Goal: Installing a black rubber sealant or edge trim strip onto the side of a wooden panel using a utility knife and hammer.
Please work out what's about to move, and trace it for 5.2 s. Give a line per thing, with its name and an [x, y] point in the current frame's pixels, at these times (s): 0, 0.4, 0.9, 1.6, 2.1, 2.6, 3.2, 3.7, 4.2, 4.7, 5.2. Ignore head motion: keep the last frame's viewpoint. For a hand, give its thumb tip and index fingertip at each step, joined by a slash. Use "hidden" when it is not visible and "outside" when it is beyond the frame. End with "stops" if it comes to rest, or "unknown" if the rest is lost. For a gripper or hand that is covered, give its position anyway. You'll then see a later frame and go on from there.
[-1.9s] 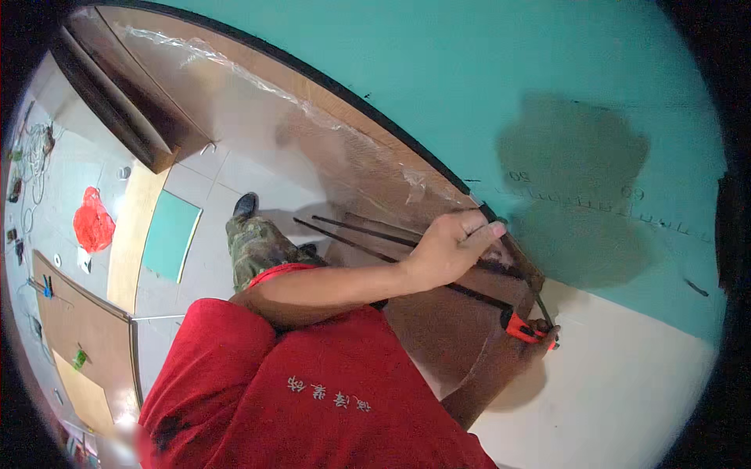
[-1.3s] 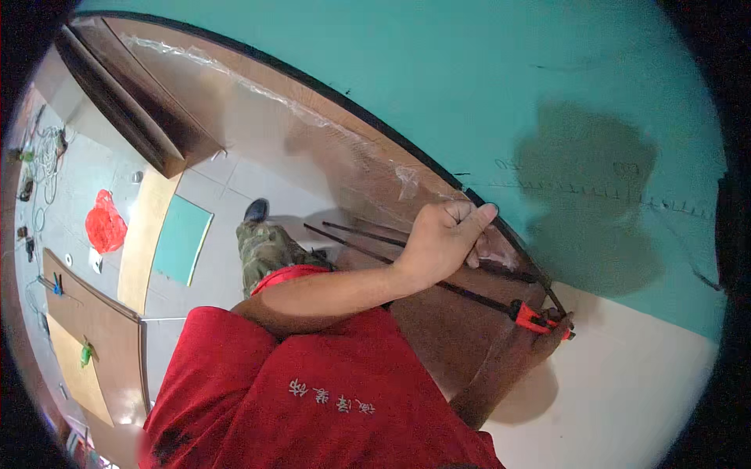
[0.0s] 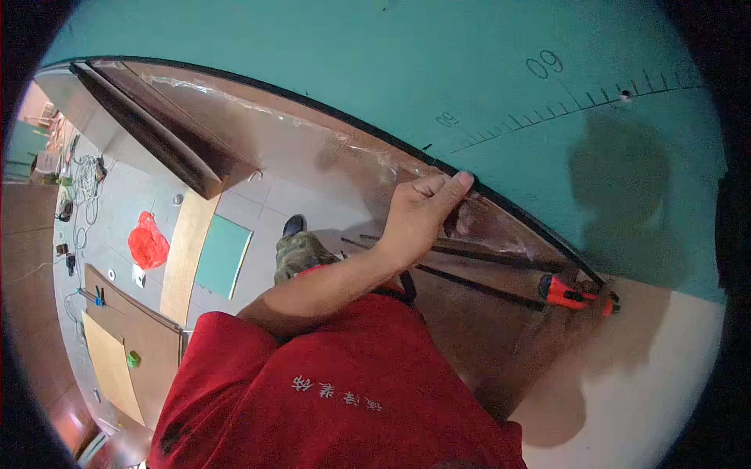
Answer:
black edge trim strip: [537, 225] [531, 214] [530, 204] [534, 206] [547, 217] [549, 225] [551, 231] [568, 244] stops
orange utility knife: [575, 295] [570, 288] [572, 282] [566, 274] [561, 278] [556, 279] [549, 273] [572, 285] [573, 284] [552, 285] [579, 282]
left hand: [466, 179]/[468, 207] [471, 173]/[463, 205] [458, 172]/[453, 203] [428, 163]/[423, 144] [434, 180]/[454, 158] [449, 193]/[456, 182] [461, 185]/[475, 184] [478, 186]/[479, 189] [537, 245]/[572, 246] [539, 242]/[569, 246] [541, 239]/[572, 248]
right hand: [603, 295]/[598, 283] [577, 276]/[592, 267] [603, 276]/[592, 268] [604, 264]/[592, 264] [594, 257]/[587, 262] [585, 256]/[579, 257] [573, 251]/[567, 251] [597, 274]/[585, 268] [598, 271]/[589, 274] [560, 274]/[564, 274] [592, 265]/[580, 264]

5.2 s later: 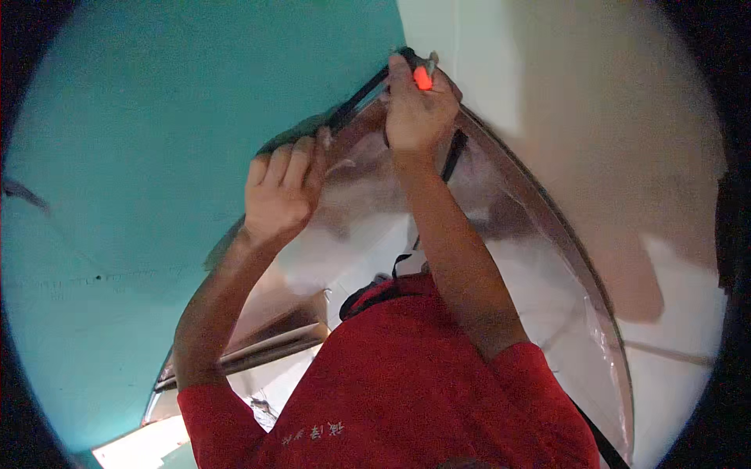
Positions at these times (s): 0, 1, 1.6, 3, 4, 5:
black edge trim strip: [340, 115] [361, 145] [369, 109] [368, 106] [327, 160] [307, 180]
orange utility knife: [422, 80] [478, 98] [420, 132] [432, 136] [432, 125] [387, 160]
left hand: [309, 170]/[320, 132] [393, 148]/[387, 123] [367, 159]/[363, 129] [353, 154]/[350, 137] [286, 229]/[288, 211] [282, 227]/[283, 226]
right hand: [392, 63]/[399, 75] [457, 56]/[447, 60] [417, 75]/[415, 82] [408, 111]/[414, 92] [416, 81]/[425, 79] [340, 190]/[313, 175]

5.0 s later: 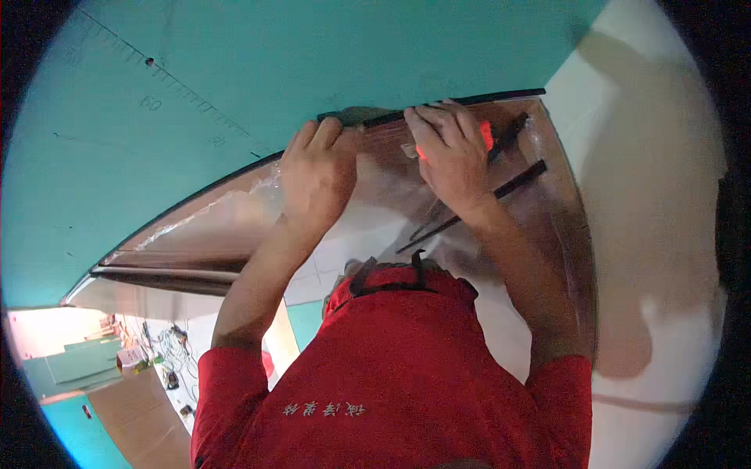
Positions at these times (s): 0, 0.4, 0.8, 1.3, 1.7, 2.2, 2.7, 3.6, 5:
black edge trim strip: [390, 117] [404, 107] [411, 96] [422, 108] stops
orange utility knife: [481, 137] [496, 153] [515, 137] [435, 237] [439, 293] [522, 216] [549, 156] [552, 155] [534, 128]
left hand: [349, 143]/[352, 142] [347, 134]/[349, 133] [374, 123]/[385, 113] [463, 175]/[479, 161] [477, 166]/[494, 145] [501, 155]/[506, 127] [495, 151]/[492, 139] [509, 155]/[513, 116] [490, 160]/[482, 133]
right hand: [421, 141]/[411, 113] [482, 133]/[487, 126] [506, 113]/[504, 119] [454, 213]/[449, 210] [434, 284]/[437, 274] [519, 234]/[536, 204] [548, 176]/[561, 142] [547, 175]/[561, 152] [517, 128]/[515, 95]

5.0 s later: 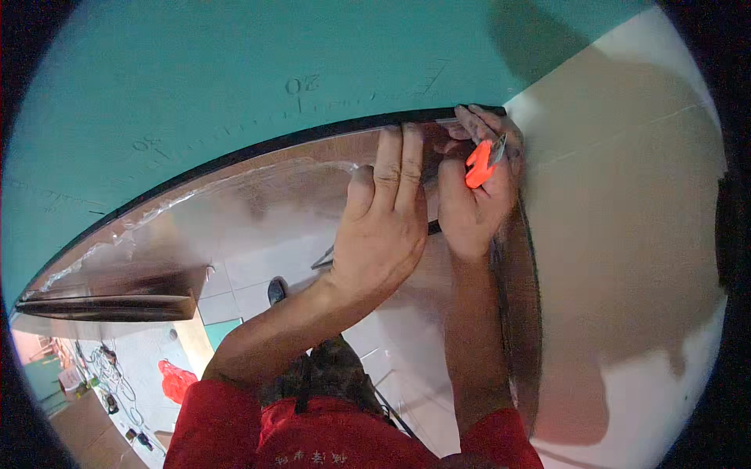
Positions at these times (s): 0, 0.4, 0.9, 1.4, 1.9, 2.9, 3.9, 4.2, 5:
black edge trim strip: [311, 132] [316, 126] [419, 104] [283, 140] [301, 134] [301, 133] [266, 120] [298, 109] [269, 123]
orange utility knife: [481, 162] [471, 157] [505, 147] [484, 155] [489, 154] [487, 159] [413, 227] [379, 241] [347, 315]
left hand: [411, 201]/[404, 163] [402, 189]/[432, 152] [385, 142]/[401, 115] [404, 156]/[396, 146] [407, 153]/[399, 143] [403, 164]/[405, 146] [379, 132]/[387, 117] [420, 134]/[433, 114] [294, 321]/[298, 305]
right hand: [455, 159]/[461, 114] [448, 156]/[466, 113] [488, 113]/[475, 115] [487, 112]/[488, 123] [485, 109]/[489, 116] [498, 116]/[501, 117] [407, 202]/[410, 203] [364, 227]/[365, 228] [346, 288]/[343, 296]

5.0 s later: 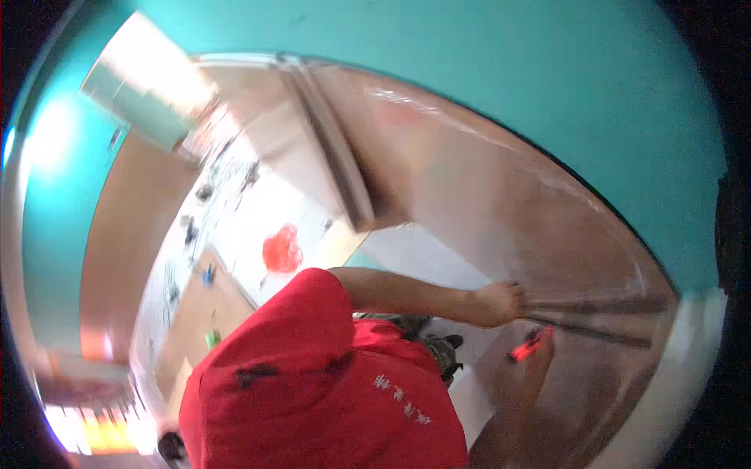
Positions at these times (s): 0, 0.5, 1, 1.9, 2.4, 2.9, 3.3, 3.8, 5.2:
orange utility knife: [528, 346] [474, 308] [407, 226] [284, 248] [290, 243] [256, 231] [210, 186] [198, 141] [221, 170]
orange-handled claw hammer: hidden hidden hidden [221, 155] [221, 155] [221, 155] [221, 155] [221, 155] [241, 162]
left hand: [509, 317]/[520, 310] [311, 374]/[314, 373] [341, 375]/[343, 372] [376, 384]/[380, 383] [261, 388]/[263, 390] [191, 293]/[195, 293] [193, 298]/[198, 302] [164, 198]/[167, 199] [232, 178]/[236, 180]
right hand: [549, 329]/[537, 333] [472, 296]/[475, 302] [398, 230]/[403, 229] [281, 253]/[288, 251] [287, 248]/[294, 246] [266, 235]/[273, 236] [213, 186]/[214, 186] [198, 142]/[201, 142] [240, 151]/[242, 151]

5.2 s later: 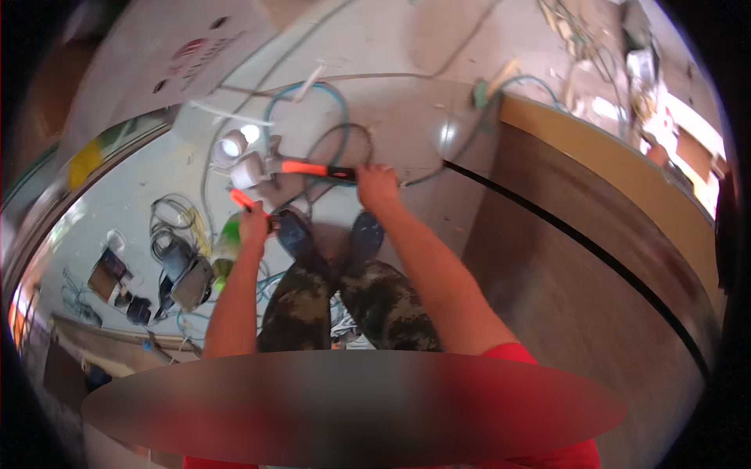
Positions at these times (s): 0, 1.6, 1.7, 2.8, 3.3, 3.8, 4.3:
orange utility knife: [248, 203] hidden hidden [252, 180] [252, 180] hidden hidden
orange-handled claw hammer: [319, 171] [686, 111] [680, 101] hidden [706, 323] outside outside
small wooden block: hidden [615, 32] [615, 32] hidden hidden [636, 442] outside
left hand: [254, 203]/[261, 213] [631, 5]/[620, 1] [598, 2]/[591, 2] unknown
right hand: [358, 180]/[359, 175] [681, 99]/[683, 116] [681, 97]/[682, 112] unknown

